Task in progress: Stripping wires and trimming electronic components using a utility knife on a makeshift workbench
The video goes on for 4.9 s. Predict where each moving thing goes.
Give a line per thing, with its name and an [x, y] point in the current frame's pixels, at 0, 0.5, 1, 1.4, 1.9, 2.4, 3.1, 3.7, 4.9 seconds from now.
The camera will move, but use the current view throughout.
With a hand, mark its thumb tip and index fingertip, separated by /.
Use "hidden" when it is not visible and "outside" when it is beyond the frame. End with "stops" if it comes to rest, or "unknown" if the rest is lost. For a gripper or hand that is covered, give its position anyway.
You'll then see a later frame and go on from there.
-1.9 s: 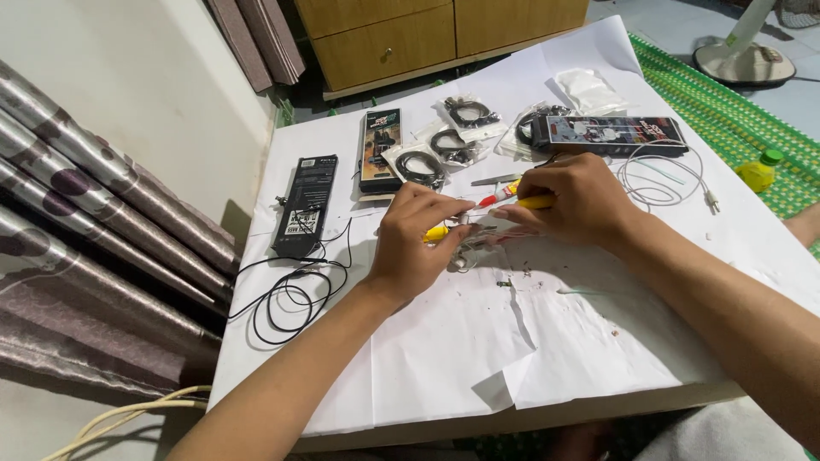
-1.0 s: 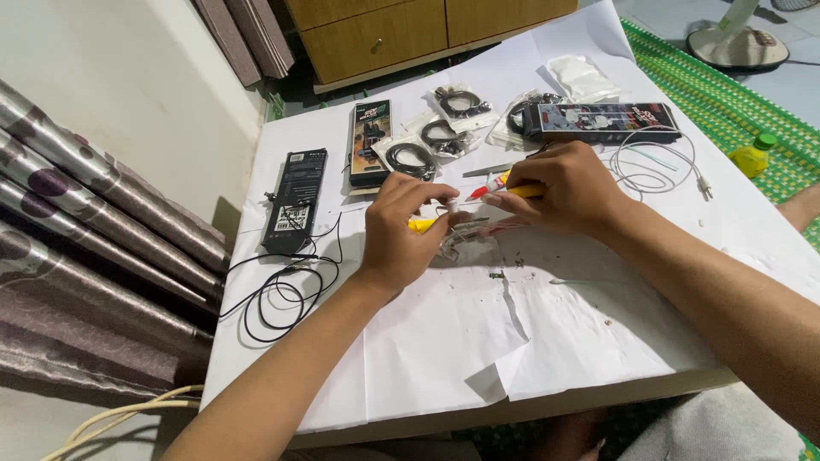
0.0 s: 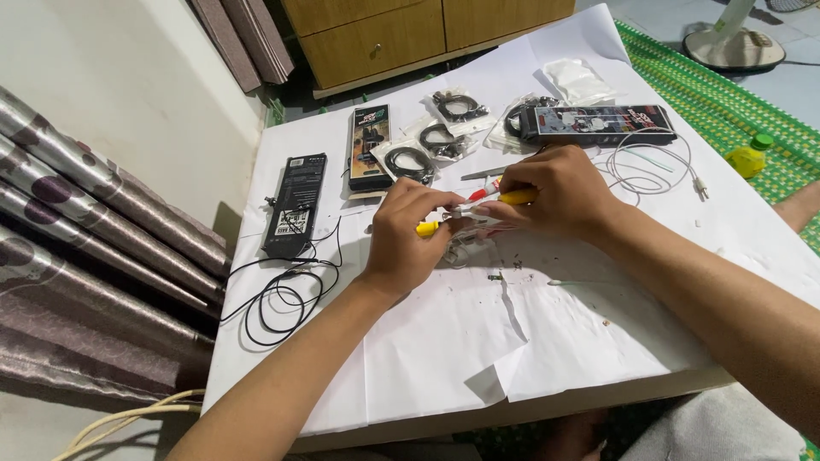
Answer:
left hand: [458, 221]/[461, 198] [458, 218]/[462, 196] [465, 219]/[465, 197] [461, 219]/[462, 191] [458, 216]/[464, 193] [457, 218]/[461, 201] [464, 223]/[466, 207] [461, 219]/[465, 202] [466, 218]/[475, 207]

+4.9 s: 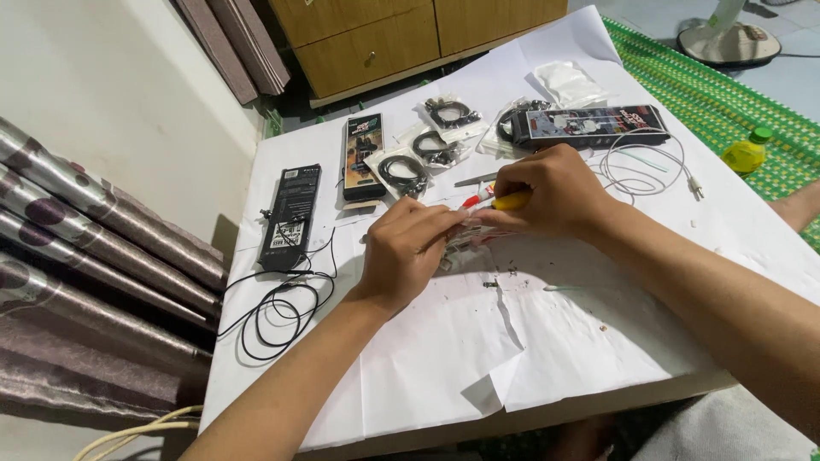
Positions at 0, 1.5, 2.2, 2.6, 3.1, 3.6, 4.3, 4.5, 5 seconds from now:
yellow utility knife with black tip: [507, 201] [498, 201] [500, 200] [497, 205] [494, 206] [496, 206] [491, 212] [493, 211] [495, 203]
white earbud with thin wire: [459, 220] [438, 216] [432, 215] [435, 222] [434, 222] [435, 218] [438, 228] [441, 225] [444, 214]
left hand: [457, 225]/[466, 215] [446, 228]/[444, 203] [444, 227]/[440, 204] [444, 232]/[441, 209] [437, 232]/[437, 209] [437, 228]/[436, 205] [443, 232]/[443, 212] [447, 233]/[445, 210] [450, 226]/[446, 199]
right hand: [478, 214]/[502, 199] [479, 210]/[514, 210] [485, 213]/[503, 208] [483, 215]/[498, 214] [477, 218]/[506, 216] [477, 214]/[508, 214] [472, 226]/[507, 218] [474, 219]/[508, 218] [477, 217]/[504, 210]

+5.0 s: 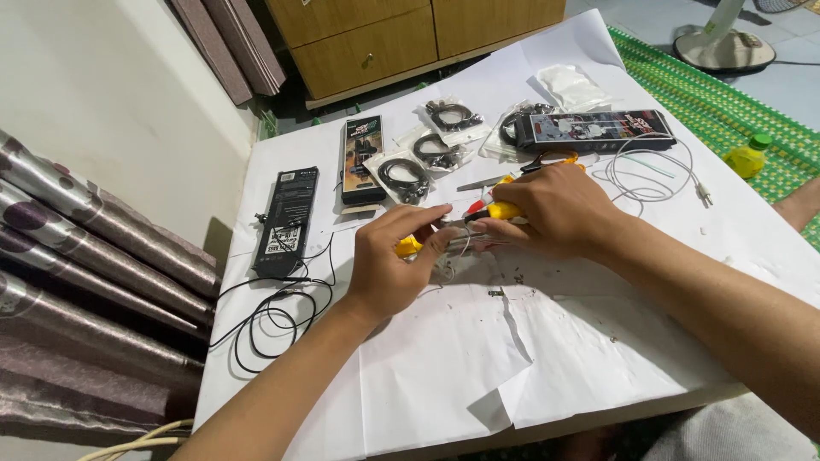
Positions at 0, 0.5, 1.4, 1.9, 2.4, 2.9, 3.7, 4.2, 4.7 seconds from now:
white earbud with thin wire: [448, 223] [444, 226] [447, 226] [446, 232] [448, 236] [451, 228] [445, 235] [444, 228] [455, 238]
left hand: [455, 235]/[451, 207] [443, 237]/[449, 213] [443, 236]/[449, 216] [439, 238]/[446, 220] [443, 235]/[450, 226] [449, 242]/[454, 214] [456, 248]/[448, 220] [460, 238]/[454, 216] [472, 247]/[459, 220]
right hand: [483, 225]/[509, 217] [479, 227]/[507, 221] [478, 230]/[509, 221] [476, 232]/[504, 224] [478, 232]/[525, 232] [481, 227]/[519, 221] [494, 226]/[512, 216] stops

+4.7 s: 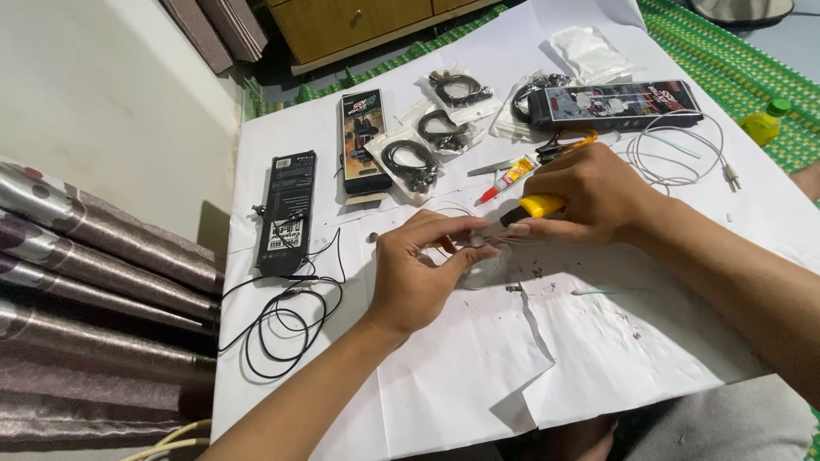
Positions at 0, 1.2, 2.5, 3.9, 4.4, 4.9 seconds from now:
yellow utility knife with black tip: [537, 206] [530, 220] [528, 224] [541, 209] stops
left hand: [495, 249]/[481, 220] [480, 247]/[476, 231] [465, 243]/[472, 237] [489, 253]/[477, 235] [487, 258]/[474, 234] [484, 252]/[484, 229]
right hand: [514, 226]/[531, 213] [511, 236]/[516, 222] [501, 238]/[554, 236] [515, 214]/[555, 221] [516, 212]/[555, 226] [514, 217]/[550, 233]

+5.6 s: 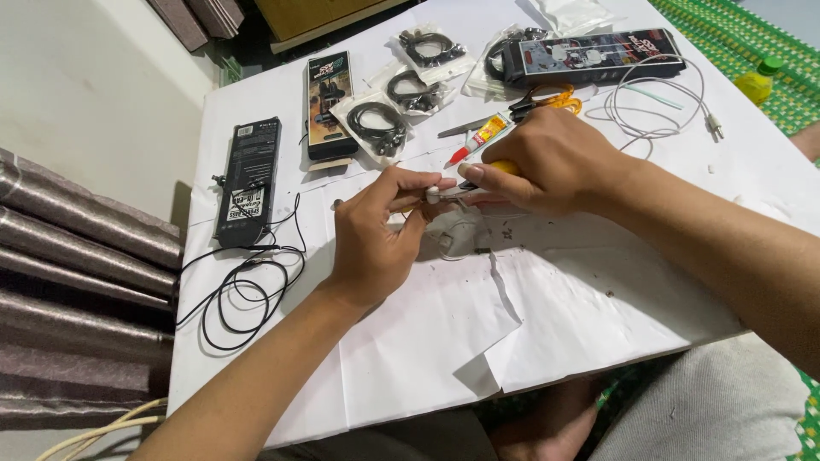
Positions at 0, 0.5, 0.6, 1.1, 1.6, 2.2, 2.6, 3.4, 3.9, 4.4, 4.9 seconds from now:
yellow utility knife with black tip: [500, 169] [496, 174] [495, 174] [482, 181] [487, 174] [488, 180] [486, 178] [487, 174] [486, 177] stops
right hand: [467, 163]/[519, 189] [470, 170]/[494, 191] [474, 171]/[492, 188] [484, 151]/[515, 178] [485, 145]/[522, 177] [482, 151]/[523, 185] [486, 149]/[524, 186] [485, 143]/[521, 184] [482, 144]/[519, 186] stops

